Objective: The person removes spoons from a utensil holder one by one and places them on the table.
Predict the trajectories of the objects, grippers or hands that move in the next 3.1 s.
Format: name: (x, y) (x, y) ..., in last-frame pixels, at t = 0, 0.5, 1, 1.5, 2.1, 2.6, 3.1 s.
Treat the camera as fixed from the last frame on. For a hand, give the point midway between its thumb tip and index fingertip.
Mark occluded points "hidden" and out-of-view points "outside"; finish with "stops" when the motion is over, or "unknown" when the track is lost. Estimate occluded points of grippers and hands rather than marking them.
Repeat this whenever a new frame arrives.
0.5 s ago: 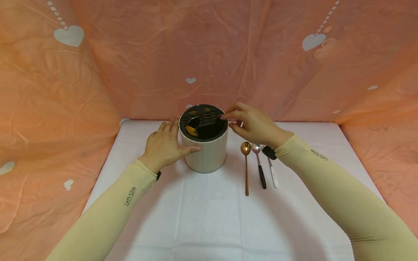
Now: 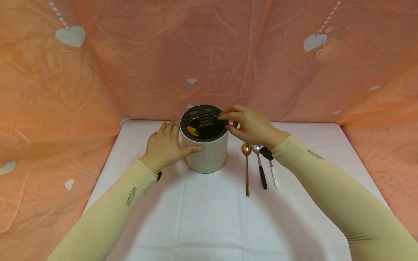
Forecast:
spoon with patterned white handle: (222, 121) (223, 120) (223, 120) (222, 121) (220, 122) (229, 115) (234, 110)
right hand: (220, 124) (222, 120) (222, 119) (221, 119) (224, 115) (238, 98) (247, 91)

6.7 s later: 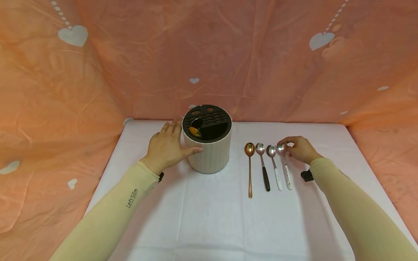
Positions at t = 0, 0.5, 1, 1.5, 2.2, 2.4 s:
right hand: (280, 147) (279, 148) (278, 149) (283, 145) (264, 126) (252, 122)

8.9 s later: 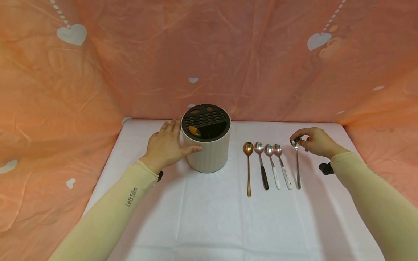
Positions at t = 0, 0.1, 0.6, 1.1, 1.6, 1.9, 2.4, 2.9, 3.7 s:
right hand: (292, 141) (292, 142) (288, 144) (286, 146) (286, 149) (286, 149) (290, 145) (286, 130) (236, 120)

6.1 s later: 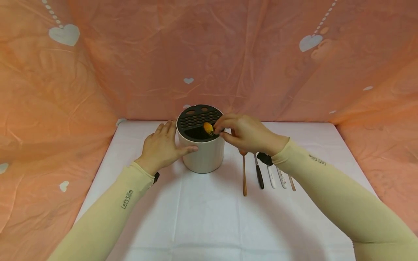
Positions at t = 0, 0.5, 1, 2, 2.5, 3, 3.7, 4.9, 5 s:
gold spoon with dark green handle: (209, 129) (206, 133) (204, 130) (205, 130) (208, 133) (207, 132) (207, 129) (226, 111) (231, 110)
right hand: (215, 134) (212, 134) (205, 132) (204, 128) (209, 138) (207, 137) (208, 128) (235, 91) (241, 89)

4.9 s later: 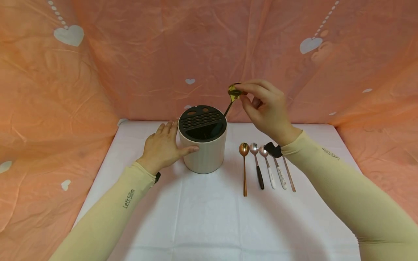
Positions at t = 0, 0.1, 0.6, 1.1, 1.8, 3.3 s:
gold spoon with dark green handle: (227, 111) (233, 110) (257, 123) (280, 142) (296, 157) (297, 165)
right hand: (237, 92) (242, 89) (264, 103) (282, 122) (294, 139) (292, 150)

